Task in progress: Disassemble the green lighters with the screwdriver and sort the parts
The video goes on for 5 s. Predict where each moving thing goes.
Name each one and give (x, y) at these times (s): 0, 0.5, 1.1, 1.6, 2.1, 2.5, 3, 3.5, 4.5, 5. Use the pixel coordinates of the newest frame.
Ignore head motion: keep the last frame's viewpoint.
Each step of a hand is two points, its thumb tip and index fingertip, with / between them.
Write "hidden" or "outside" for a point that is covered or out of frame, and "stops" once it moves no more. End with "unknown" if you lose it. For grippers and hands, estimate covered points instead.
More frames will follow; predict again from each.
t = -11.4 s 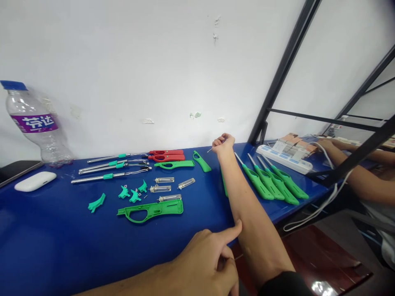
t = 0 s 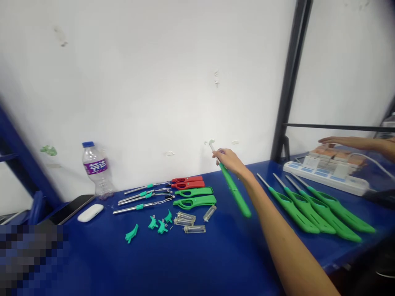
small screwdriver with purple handle: (222, 152) hidden hidden (176, 181) (173, 184) (169, 183) (165, 179) (162, 175) (160, 172) (156, 183)
green long-neck lighter: (233, 187) (181, 218) (146, 201) (146, 200) (143, 200) (142, 200) (139, 199) (140, 199) (141, 198) (137, 197)
right hand: (210, 153)/(213, 155) (139, 187)/(146, 204) (179, 164)/(180, 176) (163, 180)/(171, 181) (164, 182)/(170, 183) (164, 182)/(163, 181) (161, 179)/(162, 178) (165, 175)/(160, 172) (165, 165)/(160, 166) (151, 188)/(159, 182)

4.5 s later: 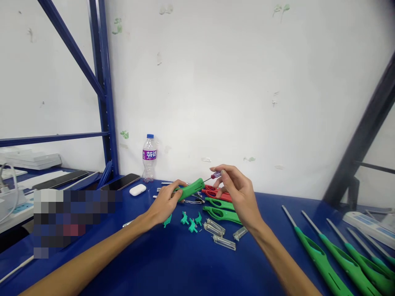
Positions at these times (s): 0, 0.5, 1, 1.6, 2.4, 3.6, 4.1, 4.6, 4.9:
small screwdriver with purple handle: (214, 177) (206, 185) (211, 181) (212, 178) (214, 184) (214, 184) stops
green long-neck lighter: (181, 193) (178, 191) (178, 192) (181, 193) (184, 198) (184, 199) (184, 201) (184, 202) (186, 205)
left hand: (188, 189)/(187, 190) (187, 187)/(185, 187) (187, 187)/(185, 188) (189, 189)/(187, 190) (192, 194)/(189, 196) (191, 195)/(188, 197) (192, 197)/(189, 199) (193, 197)/(190, 200) (194, 201)/(191, 202)
right hand: (221, 172)/(213, 171) (203, 187)/(207, 184) (213, 181)/(211, 181) (218, 175)/(211, 172) (217, 178)/(213, 182) (219, 176)/(215, 177) (220, 173)/(213, 172) (218, 174)/(214, 175) (224, 171)/(215, 171)

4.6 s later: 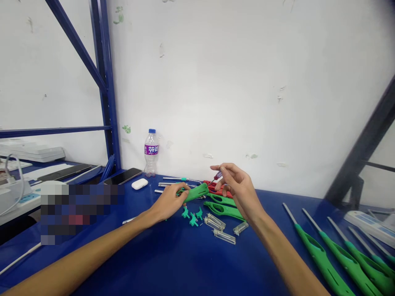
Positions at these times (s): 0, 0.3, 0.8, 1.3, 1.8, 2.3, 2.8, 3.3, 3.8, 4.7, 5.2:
small screwdriver with purple handle: (216, 178) (219, 177) (221, 177) (222, 174) (225, 174) (225, 174) (225, 174) (223, 174) (223, 174) (218, 175) (221, 176)
right hand: (220, 169)/(216, 170) (226, 166)/(218, 165) (228, 165)/(221, 165) (227, 165)/(223, 164) (231, 163)/(227, 163) (232, 163)/(229, 164) (231, 163)/(228, 164) (229, 164)/(225, 165) (228, 165)/(225, 166) (220, 170)/(215, 166) (223, 168)/(221, 170)

